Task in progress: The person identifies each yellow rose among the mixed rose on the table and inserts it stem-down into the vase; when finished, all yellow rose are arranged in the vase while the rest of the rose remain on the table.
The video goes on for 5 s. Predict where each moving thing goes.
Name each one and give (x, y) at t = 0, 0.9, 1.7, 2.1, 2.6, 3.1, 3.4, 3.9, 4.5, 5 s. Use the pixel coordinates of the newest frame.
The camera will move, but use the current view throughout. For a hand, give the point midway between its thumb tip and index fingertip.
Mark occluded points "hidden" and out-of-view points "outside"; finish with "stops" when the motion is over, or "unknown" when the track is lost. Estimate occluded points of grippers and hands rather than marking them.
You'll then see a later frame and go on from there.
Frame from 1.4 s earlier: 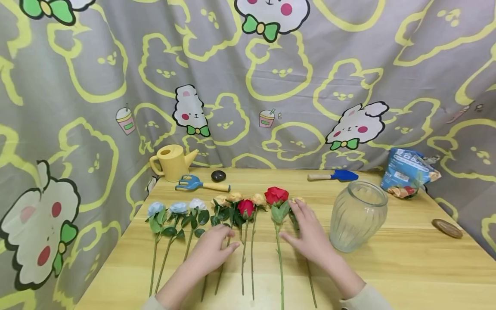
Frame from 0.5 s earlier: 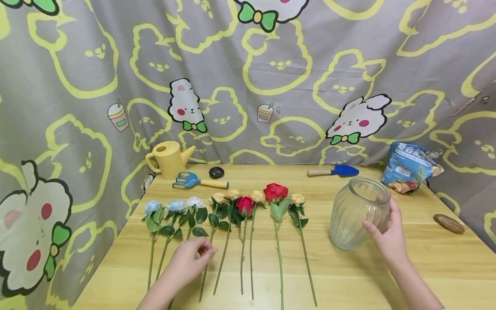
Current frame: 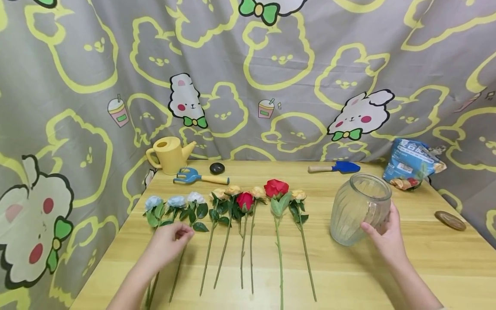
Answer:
yellow rose: (213, 224) (216, 223) (207, 213) (228, 171) (329, 96) (396, 105) (387, 159) (381, 185) (377, 184) (371, 179)
left hand: (193, 236) (212, 239) (206, 221) (230, 186) (331, 121) (390, 133) (379, 172) (379, 184) (378, 181) (356, 170)

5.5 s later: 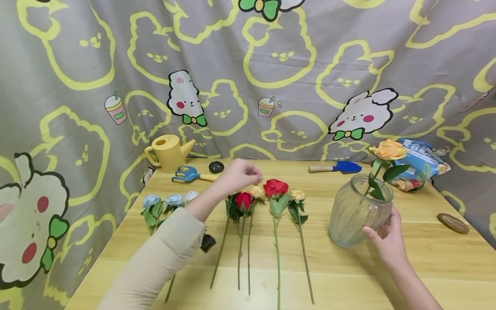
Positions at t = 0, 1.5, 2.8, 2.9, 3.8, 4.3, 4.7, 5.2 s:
yellow rose: (228, 222) (227, 222) (293, 120) (311, 108) (409, 126) (430, 118) (397, 170) (399, 179)
left hand: (263, 180) (226, 231) (292, 141) (309, 134) (395, 147) (414, 142) (382, 188) (385, 197)

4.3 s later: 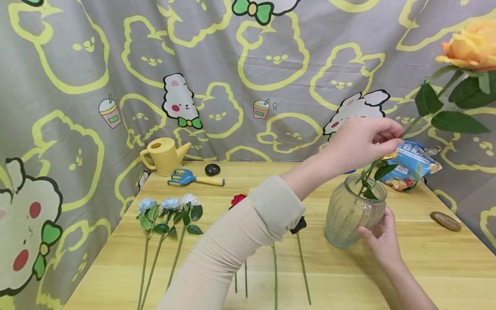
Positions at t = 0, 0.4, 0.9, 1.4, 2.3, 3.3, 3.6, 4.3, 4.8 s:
yellow rose: (419, 119) (389, 170) (391, 179) (389, 185) (378, 186) stops
yellow rose: (246, 272) (246, 272) (246, 272) (246, 272) (246, 272) (246, 272) (245, 231) (243, 220) (270, 158)
left hand: (404, 142) (375, 188) (378, 197) (380, 195) (330, 170) (244, 240) (245, 236) (243, 223) (275, 162)

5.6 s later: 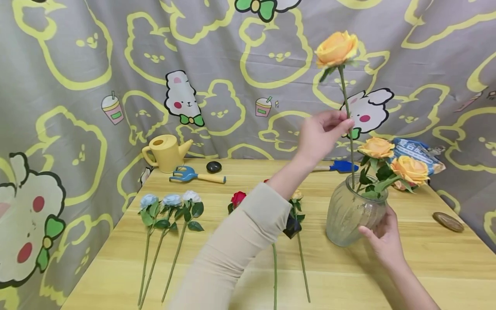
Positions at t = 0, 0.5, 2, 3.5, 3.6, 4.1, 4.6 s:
yellow rose: (347, 110) (345, 159) (352, 177) stops
yellow rose: (298, 232) (298, 232) (298, 232) (297, 224) (296, 218) (304, 161) (341, 114)
left hand: (355, 122) (352, 166) (347, 172) (302, 233) (302, 228) (309, 170) (348, 125)

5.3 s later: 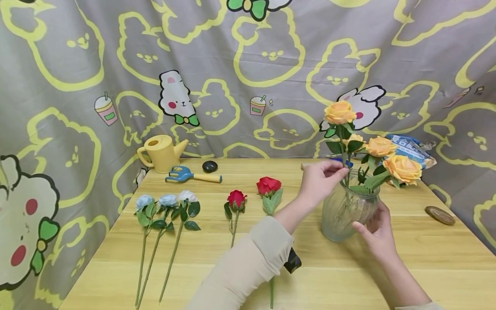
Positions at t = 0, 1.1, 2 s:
yellow rose: (343, 158) (370, 183) (369, 188)
left hand: (349, 169) (369, 189) (283, 182)

